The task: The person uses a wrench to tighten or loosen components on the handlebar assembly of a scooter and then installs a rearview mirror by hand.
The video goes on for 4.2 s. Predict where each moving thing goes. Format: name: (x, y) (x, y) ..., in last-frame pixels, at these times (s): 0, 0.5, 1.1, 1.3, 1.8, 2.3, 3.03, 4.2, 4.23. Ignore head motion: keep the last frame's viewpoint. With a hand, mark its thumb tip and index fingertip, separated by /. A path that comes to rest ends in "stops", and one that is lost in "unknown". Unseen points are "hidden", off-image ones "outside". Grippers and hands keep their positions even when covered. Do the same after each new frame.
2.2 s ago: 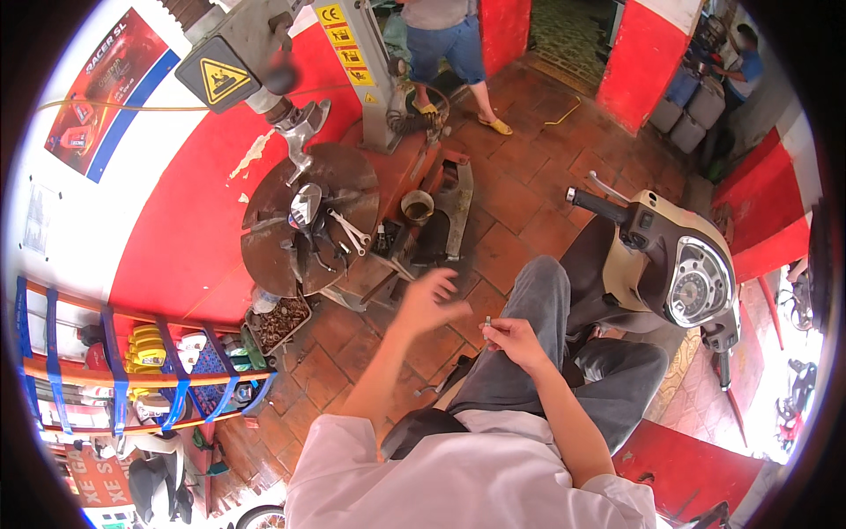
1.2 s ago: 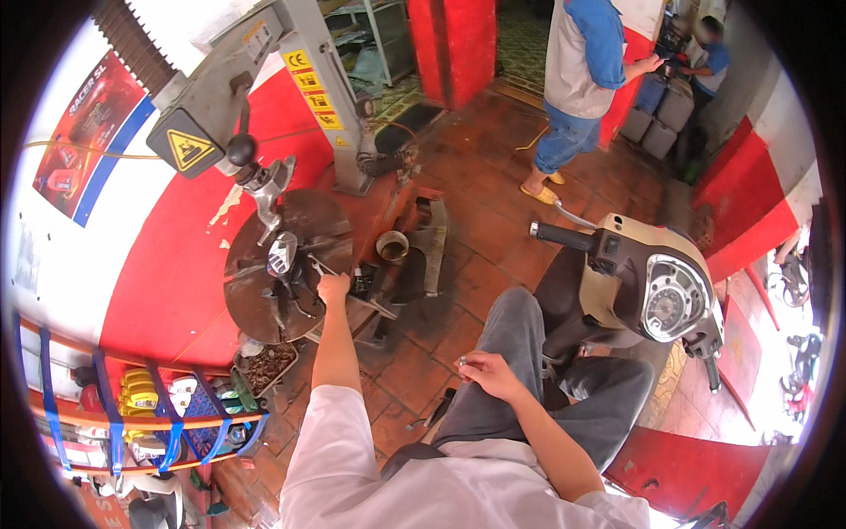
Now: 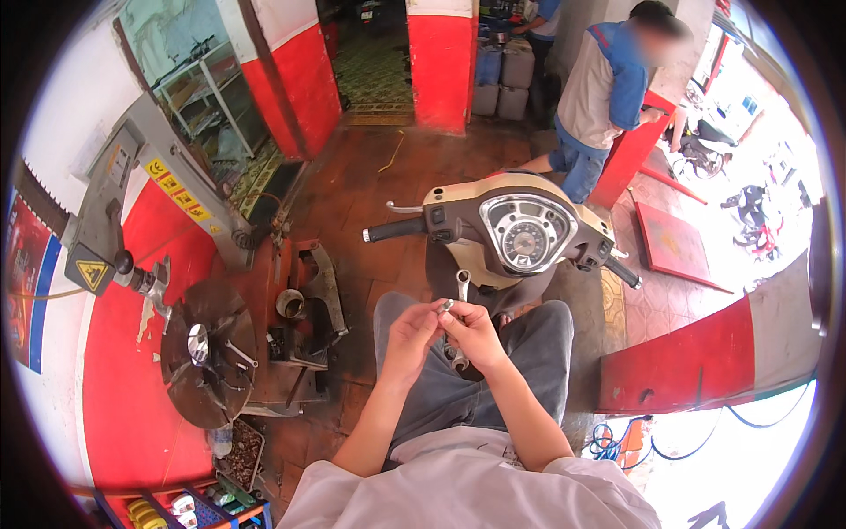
silver combination wrench: (461, 317) (516, 247) (501, 219) (489, 204) (492, 205) (491, 205) (491, 204) (491, 241) (496, 243)
small metal mirror adapter bolt: (446, 307) (435, 188) (432, 189) (433, 192) stops
left hand: (432, 315)/(437, 302) (431, 181)/(430, 172) (434, 189)/(435, 183) (435, 186)/(436, 181) (442, 189)/(444, 182) (438, 189)/(440, 182) stops
right hand: (441, 313)/(430, 306) (496, 248)/(498, 225) (482, 222)/(479, 208) (474, 205)/(470, 200) (481, 195)/(470, 198) (481, 195)/(469, 198) (482, 194)/(470, 196) (507, 232)/(511, 217) (511, 235)/(516, 220)

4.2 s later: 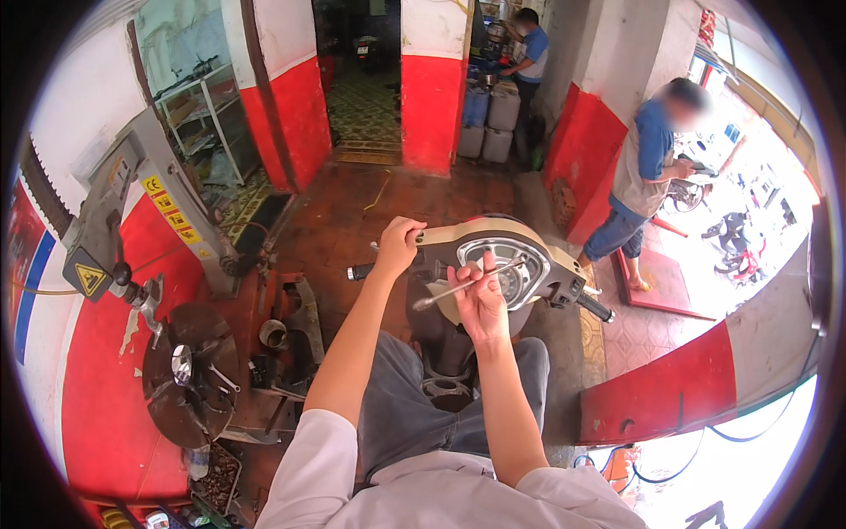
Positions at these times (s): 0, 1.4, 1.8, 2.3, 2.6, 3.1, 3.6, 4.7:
silver combination wrench: (468, 283) (457, 268) (402, 270) (381, 234) (381, 230) (382, 233) (381, 232) (387, 221)
left hand: (417, 229)/(423, 224) (402, 244)/(402, 219) (401, 265)/(401, 253) (370, 225)/(378, 227) (372, 223)/(379, 226) (371, 226)/(377, 228) (373, 226)/(378, 229) (379, 210)/(382, 216)
right hand: (485, 276)/(490, 262) (478, 258)/(476, 247) (424, 248)/(420, 242) (438, 222)/(438, 214) (428, 235)/(421, 216) (421, 232)/(419, 223) stops

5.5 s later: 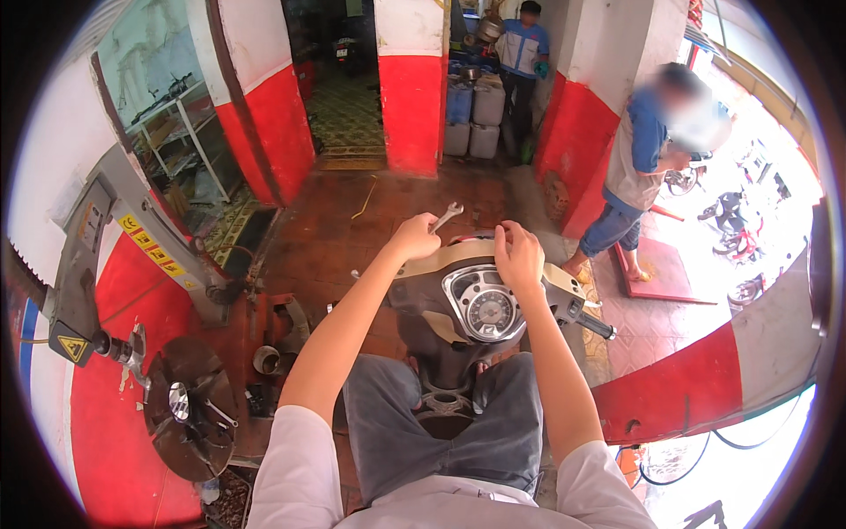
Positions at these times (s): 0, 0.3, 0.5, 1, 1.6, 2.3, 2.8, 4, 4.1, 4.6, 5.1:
silver combination wrench: (431, 230) (422, 274) (382, 290) (361, 239) (419, 275) (406, 226) (361, 285) (361, 240) (370, 234) (413, 284) (360, 242)
left hand: (433, 235)/(432, 224) (446, 283)/(439, 268) (406, 269)/(390, 290) (364, 209)/(358, 225) (438, 284)/(430, 269) (421, 230)/(416, 229) (349, 261)/(354, 285) (365, 211)/(354, 229) (375, 205)/(365, 223) (428, 295)/(415, 292) (362, 211)/(349, 229)

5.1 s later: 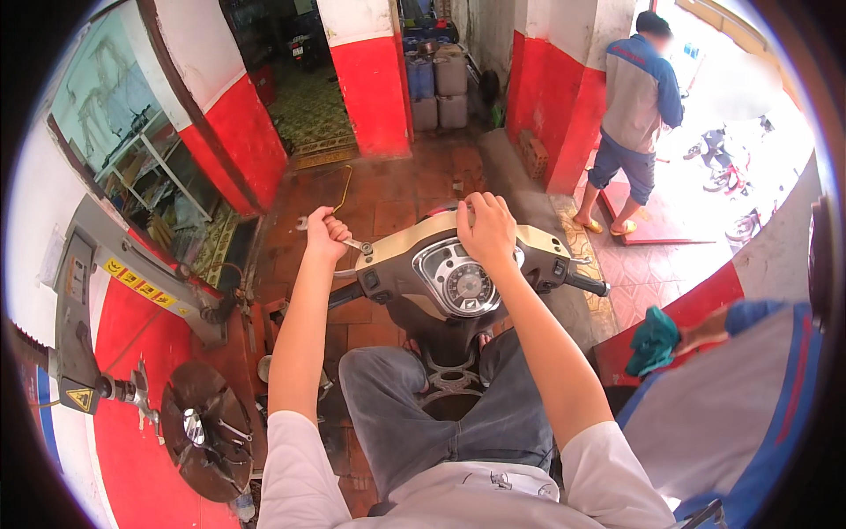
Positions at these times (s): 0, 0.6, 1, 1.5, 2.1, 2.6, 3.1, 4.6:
silver combination wrench: (333, 237) (395, 261) (326, 247) (402, 239) (329, 267) (339, 233) (403, 230) (388, 213)
left hand: (329, 205)/(320, 226) (419, 275)/(409, 265) (318, 218)/(311, 240) (423, 249)/(414, 235) (306, 245)/(311, 271) (343, 202)/(330, 218) (425, 240)/(408, 232) (419, 214)/(389, 227)

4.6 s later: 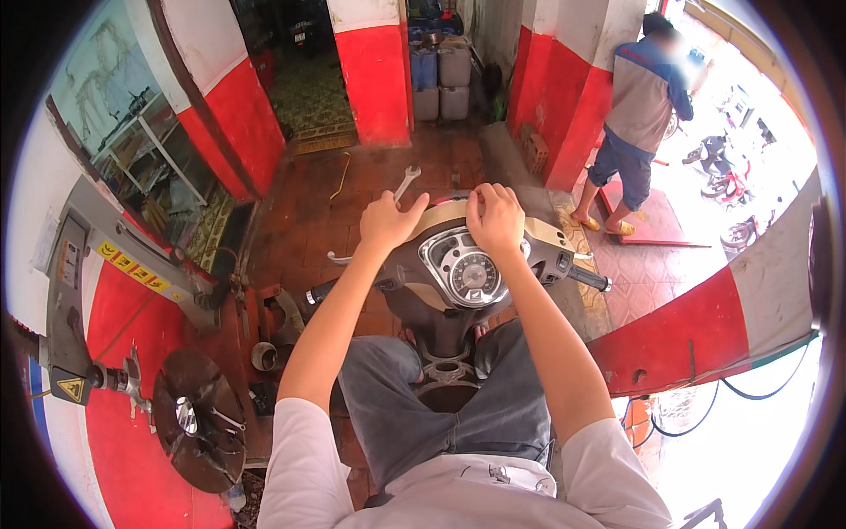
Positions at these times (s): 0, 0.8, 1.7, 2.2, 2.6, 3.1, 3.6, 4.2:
silver combination wrench: (395, 198) (398, 198) (401, 202) (406, 198) (397, 204) (350, 325) (325, 434) (330, 414)
left hand: (426, 201)/(395, 213) (424, 210)/(399, 208) (415, 212)/(403, 206) (412, 207)/(403, 206) (400, 211)/(393, 218) (307, 319)/(329, 327) (247, 432)/(241, 430) (243, 428)/(238, 420)
right hand: (475, 196)/(479, 197) (445, 198)/(427, 171) (409, 206)/(404, 194) (414, 198)/(408, 189) (414, 194)/(413, 192) (352, 315)/(371, 315) (328, 441)/(351, 441) (332, 423)/(357, 428)

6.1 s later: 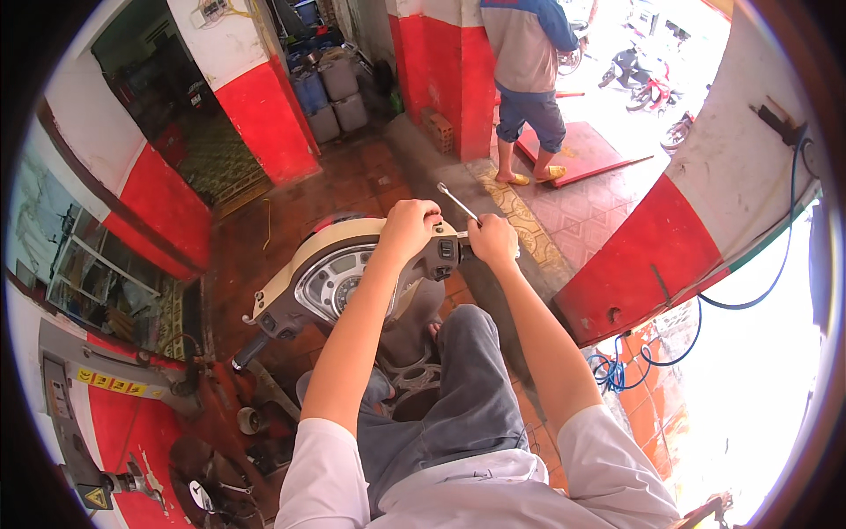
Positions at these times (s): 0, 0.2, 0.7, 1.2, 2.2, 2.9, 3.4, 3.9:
right hand: (474, 220)/(480, 231) (474, 221)/(481, 231) (477, 222)/(483, 229) (476, 221)/(483, 229) (477, 222)/(483, 228) (489, 224)/(495, 232) (497, 228)/(504, 230) (495, 230)/(504, 230)

